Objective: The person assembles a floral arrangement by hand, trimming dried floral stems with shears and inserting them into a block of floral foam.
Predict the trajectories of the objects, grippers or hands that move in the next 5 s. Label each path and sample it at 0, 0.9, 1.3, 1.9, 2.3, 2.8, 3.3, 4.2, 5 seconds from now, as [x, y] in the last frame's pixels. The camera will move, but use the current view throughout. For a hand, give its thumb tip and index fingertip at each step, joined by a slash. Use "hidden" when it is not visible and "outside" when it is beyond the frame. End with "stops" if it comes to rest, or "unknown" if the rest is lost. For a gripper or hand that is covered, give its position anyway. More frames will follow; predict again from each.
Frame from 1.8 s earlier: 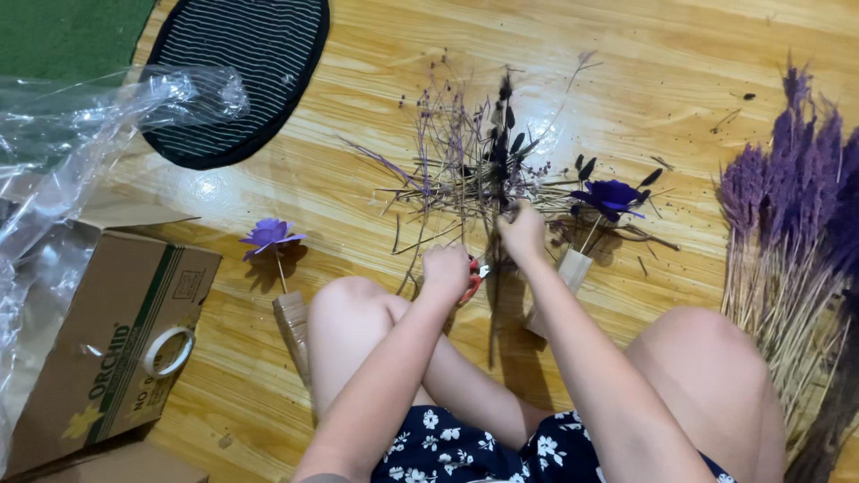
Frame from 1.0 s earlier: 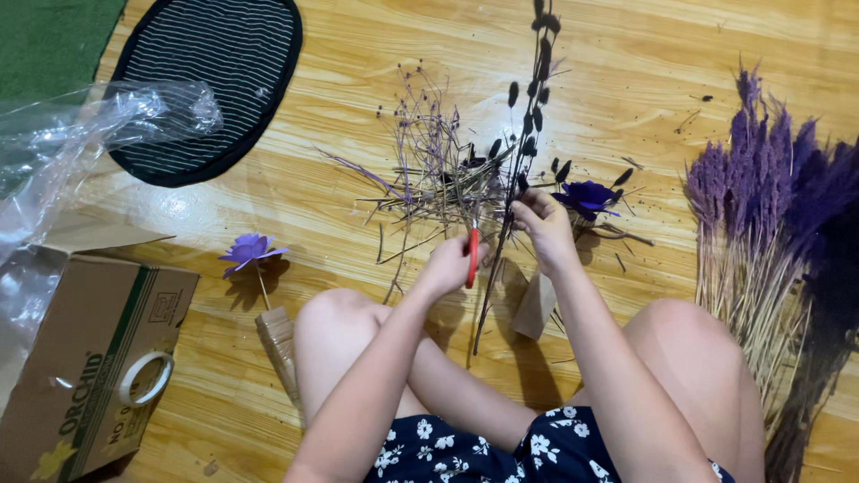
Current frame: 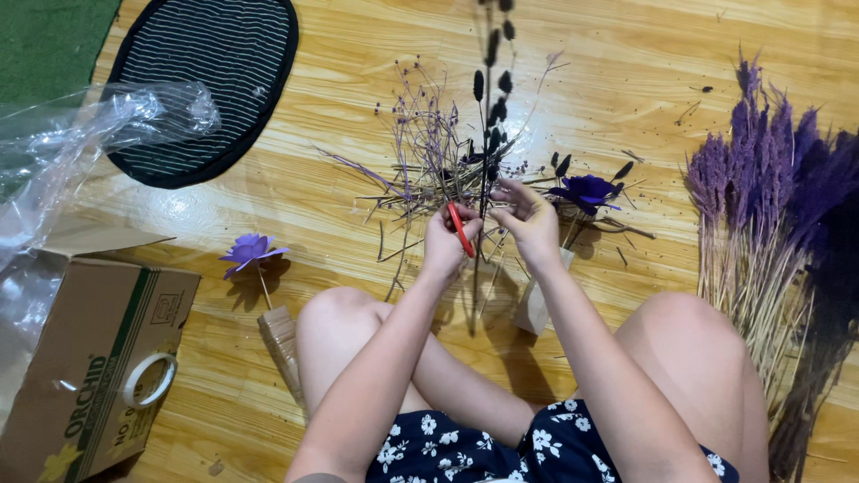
red-handled scissors: [456, 221] [459, 219] [448, 215] [439, 243] [495, 317] [485, 301] [492, 311] [458, 247] [438, 280]
bunch of black dried stems: [485, 174] [498, 181] [482, 175] [515, 169] [530, 172] [510, 173] [516, 170] [494, 207] [503, 195]
left hand: [484, 222]/[470, 213] [489, 221]/[476, 210] [477, 212]/[462, 204] [462, 245]/[455, 237] [513, 322]/[505, 341] [500, 305]/[496, 315] [505, 319]/[501, 334] [472, 267]/[462, 260] [513, 270]/[516, 267]
right hand: [486, 214]/[500, 176] [501, 202]/[502, 194] [505, 200]/[504, 191] [501, 203]/[509, 182] [510, 198]/[524, 177] [493, 207]/[503, 187] [502, 204]/[507, 184] [494, 208]/[489, 194] [515, 224]/[523, 208]

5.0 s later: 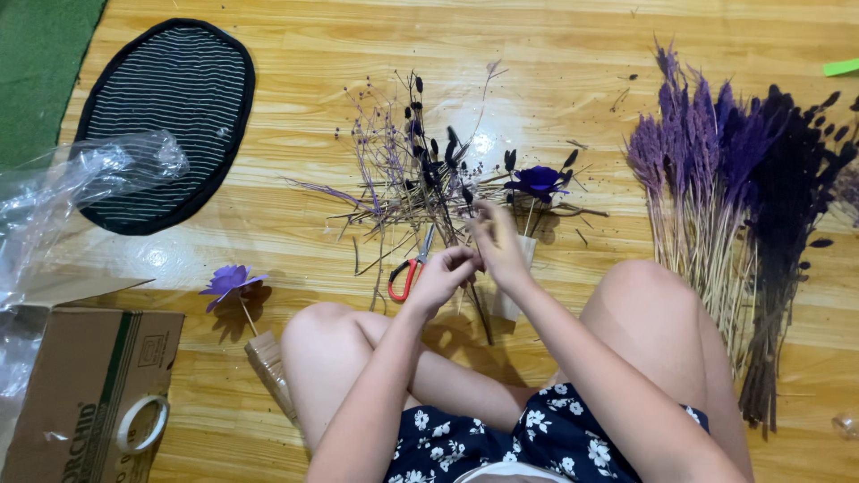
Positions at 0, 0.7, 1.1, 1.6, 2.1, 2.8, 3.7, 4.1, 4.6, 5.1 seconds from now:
wooden vase with dark violet flower: [514, 271] [518, 270] [515, 244] [526, 236] [519, 239] [510, 243] [486, 251] [507, 269] [450, 249] [472, 262]
short black dried sprig: [464, 199] [434, 187] [427, 126] [453, 131] [451, 149] [468, 217] hidden hidden hidden hidden
left hand: [478, 263]/[480, 260] [463, 251]/[465, 245] [482, 212]/[484, 207] [489, 219]/[493, 206] [497, 226]/[497, 212] [494, 220]/[490, 214] [481, 247]/[468, 227] [508, 268]/[494, 253] [448, 234]/[436, 215] [470, 258]/[464, 231]
right hand: [470, 219]/[477, 204] [504, 256]/[545, 239] [485, 242]/[531, 211] [518, 215]/[519, 205] [522, 210]/[512, 205] [521, 214]/[520, 208] [486, 268]/[497, 212] [583, 174]/[574, 165] [573, 239]/[566, 240] [511, 244]/[522, 252]

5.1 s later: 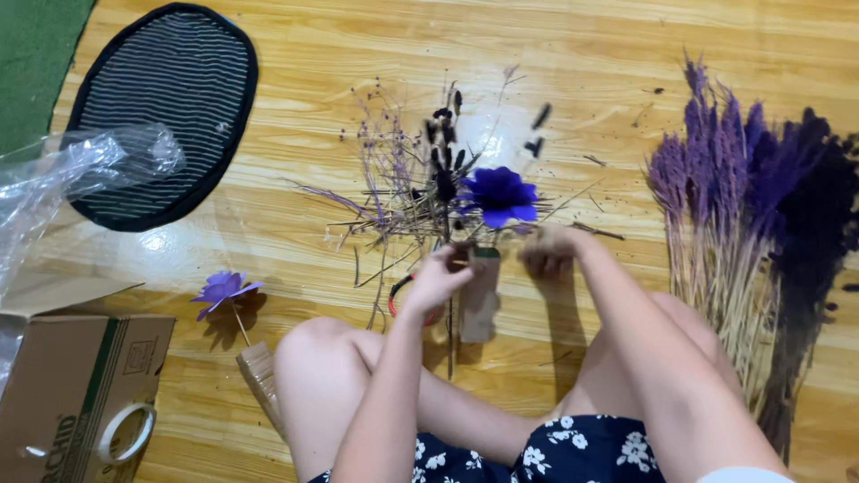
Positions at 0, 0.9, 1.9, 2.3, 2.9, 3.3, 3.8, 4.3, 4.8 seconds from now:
red-handled scissors: [401, 295] [401, 295] [417, 282] [422, 291] [422, 282] [425, 285] [421, 284] stops
bunch of black dried stems: [447, 215] [446, 214] [468, 219] [471, 219] [484, 216] [486, 219] [487, 215] [490, 214] [493, 210]
wooden vase with dark violet flower: [481, 284] [526, 327] stops
left hand: [478, 276]/[473, 246] [513, 313]/[502, 296] [426, 293]/[412, 295] [446, 296]/[442, 285] [458, 274]/[438, 263] [462, 279]/[439, 267] [459, 275]/[438, 266] [457, 271]/[439, 262] [447, 266]/[429, 260]
right hand: [520, 259]/[532, 268] [449, 249]/[455, 245] [463, 252]/[475, 238] [456, 254]/[470, 235] [459, 252]/[467, 231] [476, 231]/[474, 223] [477, 228]/[476, 222] [482, 229]/[481, 223] [475, 236]/[474, 230]

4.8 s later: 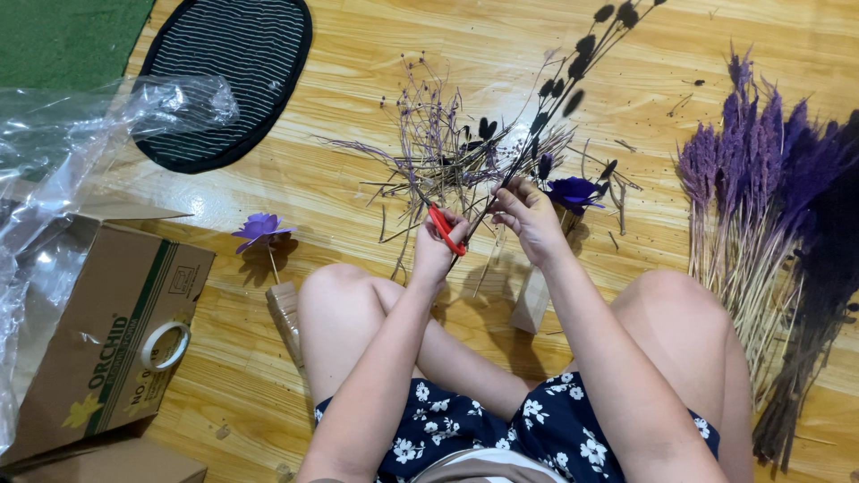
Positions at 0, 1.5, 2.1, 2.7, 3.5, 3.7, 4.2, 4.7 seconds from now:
red-handled scissors: [440, 223] [461, 282] [443, 249] [422, 229] [526, 232] [509, 250] [520, 256] [522, 256]
bunch of black dried stems: [518, 164] [558, 165] [538, 180] [478, 186] stops
small black bud sprig: hidden hidden hidden hidden [578, 221] [647, 190] [620, 198] [610, 200]
left hand: [469, 222]/[452, 216] [472, 292]/[465, 292] [467, 251]/[460, 253] [453, 230]/[435, 225] [552, 244]/[536, 228] [542, 260]/[523, 247] [548, 280]/[525, 263] [547, 279]/[526, 264]
right hand: [499, 190]/[499, 186] [512, 191]/[511, 184] [506, 188]/[507, 178] [467, 213]/[476, 189] [554, 226]/[557, 224] [611, 224]/[615, 224] [588, 227]/[592, 228] [579, 230]/[583, 233]

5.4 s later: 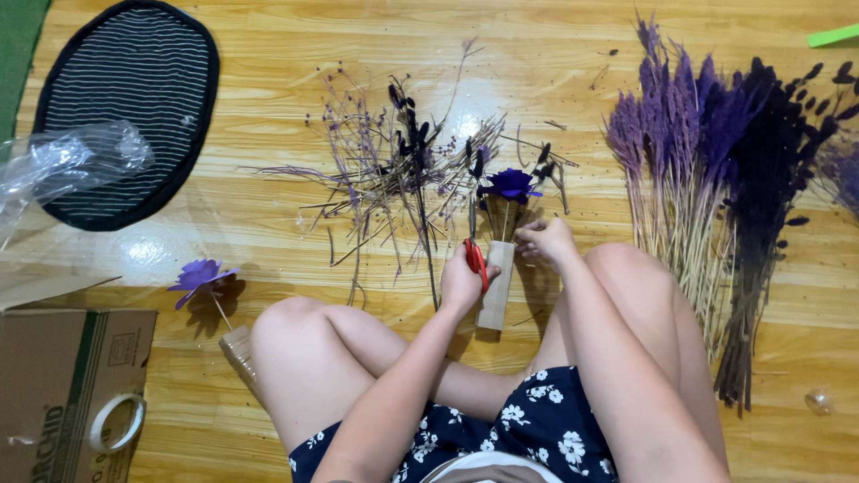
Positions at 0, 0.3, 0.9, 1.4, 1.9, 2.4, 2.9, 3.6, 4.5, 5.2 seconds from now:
red-handled scissors: [474, 255] [432, 233] [417, 235] [439, 238] [446, 239] [445, 239] [449, 241] [418, 234] [339, 159] [320, 171]
bunch of black dried stems: [420, 199] [420, 199] [428, 196] [471, 172] [502, 165] [501, 159] [507, 161] [485, 135] [365, 156] [342, 162]
left hand: [501, 273]/[478, 259] [442, 247]/[431, 242] [441, 249]/[423, 237] [473, 243]/[450, 232] [486, 245]/[461, 235] [485, 244]/[460, 235] [487, 250]/[465, 239] [448, 234]/[431, 227] [351, 177]/[342, 181] [320, 182]/[319, 179]
right hand: [517, 232]/[524, 232] [519, 233]/[532, 234] [466, 251]/[466, 248] [479, 202]/[474, 184] [499, 191]/[499, 186] [500, 189]/[498, 184] [509, 189]/[507, 174] [589, 9]/outside [352, 34]/[343, 40] [321, 54]/[314, 58]

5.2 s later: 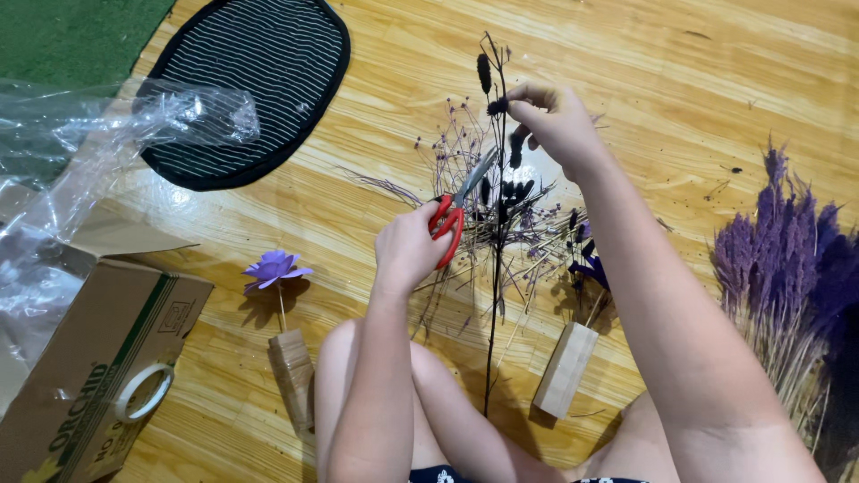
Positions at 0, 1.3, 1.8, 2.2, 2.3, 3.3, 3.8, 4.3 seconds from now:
red-handled scissors: [454, 215] [471, 234] [472, 232] [472, 235] [471, 234] [449, 215] [414, 204] [422, 205]
bunch of black dried stems: [499, 221] [518, 232] [518, 235] [515, 236] [515, 235] [511, 241] [501, 274] [501, 274]
left hand: [453, 226]/[448, 220] [492, 240]/[478, 250] [493, 232]/[471, 251] [483, 231]/[476, 254] [483, 231]/[477, 255] [487, 215]/[488, 203] [450, 203]/[442, 199] [452, 205]/[437, 205]
right hand: [507, 108]/[501, 111] [500, 117]/[495, 120] [501, 121]/[496, 123] [499, 122]/[492, 123] [497, 123]/[490, 125] [496, 107]/[493, 107] [535, 183]/[534, 182] [498, 279]/[514, 260]

